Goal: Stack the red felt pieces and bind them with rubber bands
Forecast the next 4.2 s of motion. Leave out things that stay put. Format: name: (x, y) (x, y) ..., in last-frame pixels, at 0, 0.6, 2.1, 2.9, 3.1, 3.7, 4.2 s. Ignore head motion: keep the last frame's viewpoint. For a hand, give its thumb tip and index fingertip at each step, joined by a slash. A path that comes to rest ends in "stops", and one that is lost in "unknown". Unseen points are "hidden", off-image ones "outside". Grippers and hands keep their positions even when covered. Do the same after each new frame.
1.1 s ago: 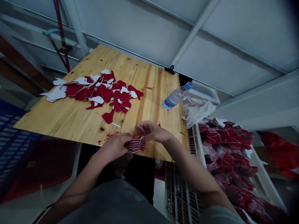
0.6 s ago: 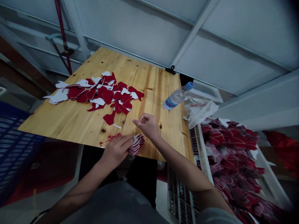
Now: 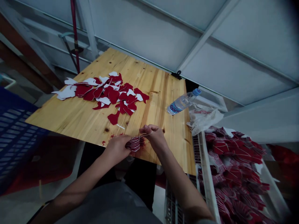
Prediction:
banded bundle of red felt pieces: (135, 144) (142, 139) (130, 171) (131, 164) (131, 162) (131, 148) (134, 144)
rubber band: (142, 136) (142, 138) (138, 167) (137, 158) (144, 155) (138, 149) (137, 145)
left hand: (127, 147)/(131, 148) (137, 148)/(139, 142) (130, 190)/(137, 178) unknown
right hand: (143, 125)/(144, 132) (138, 142)/(138, 131) (136, 157)/(138, 160) (147, 152)/(135, 155) (144, 155)/(143, 143) (132, 154)/(130, 141) (131, 149)/(130, 139)

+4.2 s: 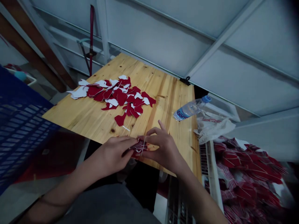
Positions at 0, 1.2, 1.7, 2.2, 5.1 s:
banded bundle of red felt pieces: (139, 147) (135, 141) (136, 136) (180, 151) hidden
left hand: (131, 148)/(140, 144) (133, 144)/(138, 132) (129, 122)/(136, 129) (177, 142)/(180, 140) (82, 78)/(81, 69)
right hand: (136, 152)/(135, 142) (137, 145)/(137, 141) (145, 130)/(144, 134) (187, 160)/(181, 148) (131, 104)/(130, 91)

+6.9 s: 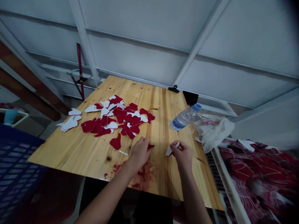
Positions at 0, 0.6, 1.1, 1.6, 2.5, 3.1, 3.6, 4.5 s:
fanned stack of red felt pieces: hidden (113, 143) (110, 153) (107, 164) (63, 170) (105, 158) (107, 155) (106, 163)
small stack of red felt pieces: (150, 147) (146, 146) (146, 146) (146, 146) (147, 143) (147, 142) (152, 141) (151, 143)
left hand: (148, 149)/(150, 145) (113, 141)/(109, 141) unknown
right hand: (169, 144)/(172, 145) (130, 122)/(133, 123) (136, 148)/(133, 144) (115, 148)/(112, 145) (104, 123)/(104, 124) (152, 143)/(150, 138) (145, 143)/(146, 137) (117, 161)/(109, 165)

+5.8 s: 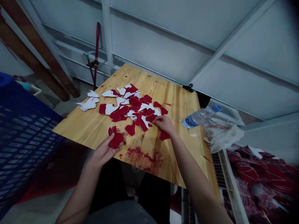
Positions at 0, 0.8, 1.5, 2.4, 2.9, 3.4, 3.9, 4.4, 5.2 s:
fanned stack of red felt pieces: (115, 138) (99, 137) (105, 137) (106, 137) (109, 136) (115, 137) (109, 137) (111, 137) (121, 136)
red felt piece: (130, 129) (130, 129) (130, 129) (130, 129) (130, 129) (130, 129) (129, 128) (163, 131) hidden
left hand: (116, 134)/(119, 131) (100, 135)/(103, 130) (111, 137)/(112, 134) (107, 133)/(110, 130) (110, 135)/(113, 130) (113, 134)/(118, 132) (108, 135)/(113, 132) (111, 134)/(115, 131) (120, 134)/(124, 131)
right hand: (153, 121)/(154, 121) (117, 118)/(114, 118) (122, 120)/(119, 119) (143, 118)/(142, 111) (146, 120)/(148, 115) (163, 128)/(161, 127) (127, 133)/(131, 131) (160, 134)/(164, 136) (144, 125)/(142, 125)

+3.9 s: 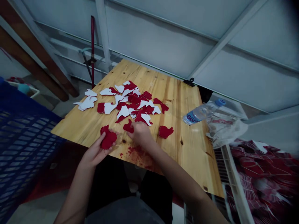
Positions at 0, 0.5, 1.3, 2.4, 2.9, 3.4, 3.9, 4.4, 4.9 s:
fanned stack of red felt pieces: (108, 138) (110, 137) (120, 136) (120, 138) (116, 135) (122, 139) (120, 143) (102, 139) (84, 137)
red felt piece: (128, 127) (163, 129) hidden hidden hidden hidden hidden hidden hidden
left hand: (107, 135)/(112, 132) (110, 134)/(114, 131) (119, 134)/(123, 130) (123, 143)/(123, 130) (120, 137)/(121, 131) (127, 143)/(126, 134) (118, 137)/(124, 134) (106, 140)/(110, 134) (89, 137)/(88, 128)
right hand: (127, 132)/(130, 130) (160, 131)/(165, 134) (143, 124)/(141, 123) (132, 140)/(132, 137) (138, 130)/(138, 129) (132, 138)/(128, 135) (131, 141)/(127, 138) (113, 138)/(108, 136) (109, 111)/(108, 107)

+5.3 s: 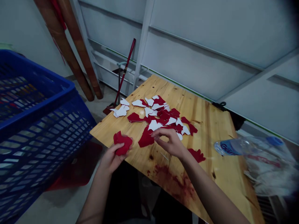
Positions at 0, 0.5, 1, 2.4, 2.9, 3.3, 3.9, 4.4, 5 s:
fanned stack of red felt pieces: (122, 143) (130, 146) (127, 150) (121, 147) (112, 144) (108, 144) (111, 144) (125, 141) (142, 148)
left hand: (125, 144)/(126, 135) (137, 147)/(135, 139) (133, 152)/(131, 144) (125, 149)/(124, 144) (116, 144)/(115, 140) (112, 144)/(111, 139) (115, 146)/(113, 140) (132, 145)/(127, 137) (156, 158)/(147, 142)
right hand: (154, 137)/(151, 138) (149, 142)/(148, 138) (135, 150)/(134, 147) (151, 123)/(147, 122) (131, 118)/(126, 116) (130, 110)/(128, 110) (124, 120)/(125, 118) (136, 139)/(136, 143) (145, 150)/(147, 141)

